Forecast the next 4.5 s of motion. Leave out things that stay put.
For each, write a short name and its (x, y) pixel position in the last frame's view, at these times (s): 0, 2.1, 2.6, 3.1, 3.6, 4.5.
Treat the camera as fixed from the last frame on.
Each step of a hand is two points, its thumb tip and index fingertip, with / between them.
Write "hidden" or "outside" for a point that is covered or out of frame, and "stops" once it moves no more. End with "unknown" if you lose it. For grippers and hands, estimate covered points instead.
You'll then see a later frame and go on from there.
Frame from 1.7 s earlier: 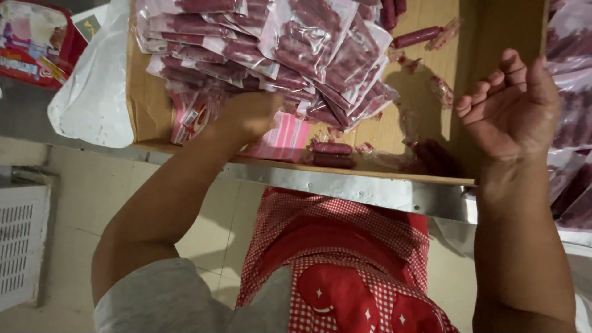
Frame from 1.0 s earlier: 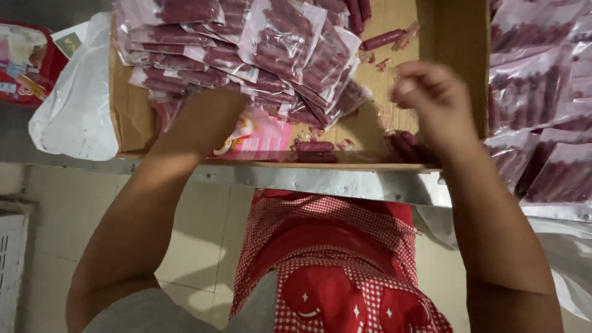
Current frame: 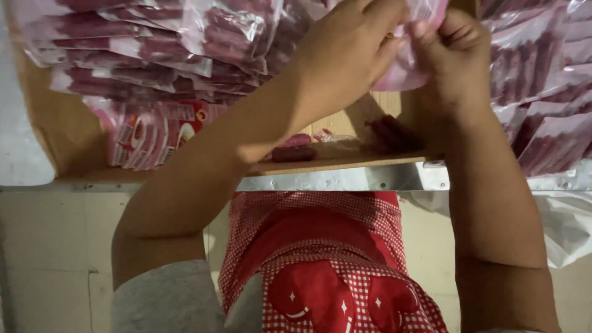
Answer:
pink and clear plastic pouch: (407, 48) hidden (505, 23) (516, 0) (455, 13) (369, 82)
bunch of dark red sausages: (293, 148) (306, 144) (351, 80) (405, 4) outside (360, 102)
left hand: (398, 37)/(404, 21) (285, 146)/(297, 143) (402, 133)/(412, 130) (361, 28)/outside (377, 13)/outside (370, 118)/(369, 93)
right hand: (411, 27)/(408, 32) (523, 76)/(518, 73) outside/(559, 8) outside outside (375, 44)/(364, 47)

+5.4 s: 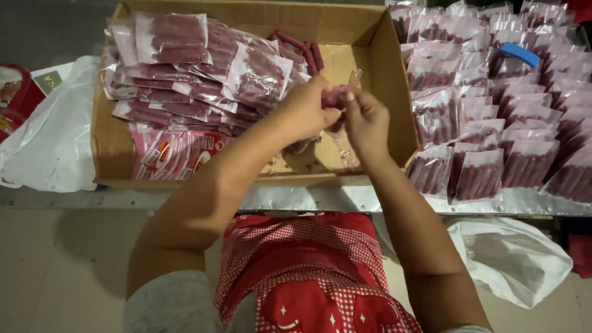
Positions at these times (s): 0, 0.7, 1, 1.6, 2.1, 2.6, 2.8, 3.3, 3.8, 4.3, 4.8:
pink and clear plastic pouch: (335, 102) (338, 98) (339, 93) (340, 99) (335, 110) (338, 106) (338, 105) (346, 100) (338, 104) (345, 106) (351, 99)
bunch of dark red sausages: (333, 98) (335, 107) (337, 104) (339, 104) (336, 117) (342, 113) (342, 114) (345, 111) (340, 115) (347, 114) (348, 110)
left hand: (339, 117)/(331, 92) (312, 98)/(330, 87) (318, 86)/(336, 69) (328, 84)/(344, 63) (300, 100)/(321, 84) (316, 136)/(321, 118) (312, 127)/(308, 126) (311, 104)/(298, 104) (298, 90)/(290, 81) (342, 101)/(350, 51) (346, 96)/(316, 57)
right hand: (348, 91)/(339, 88) (344, 132)/(344, 80) (342, 107)/(329, 90) (360, 96)/(335, 87) (353, 98)/(332, 99) (359, 91)/(351, 107) (363, 95)/(343, 101) (373, 90)/(348, 86) (365, 97)/(345, 94) (361, 97)/(344, 99) (375, 92)/(351, 86)

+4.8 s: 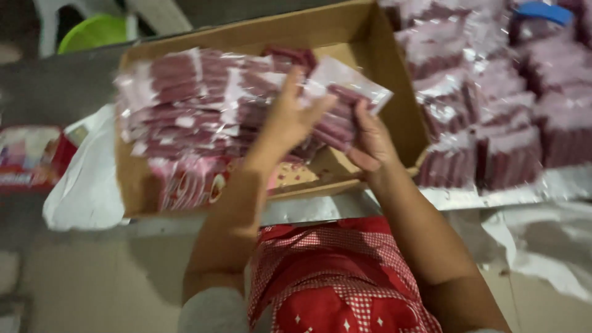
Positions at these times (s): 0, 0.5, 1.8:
pink and clear plastic pouch: (342, 104) (287, 62) (233, 82)
bunch of dark red sausages: (340, 116) (286, 74) (233, 85)
left hand: (336, 102)/(302, 68) (267, 48)/(271, 46) (244, 165)/(257, 158)
right hand: (359, 97)/(338, 92) (365, 95)/(348, 95) (398, 52)/(396, 51)

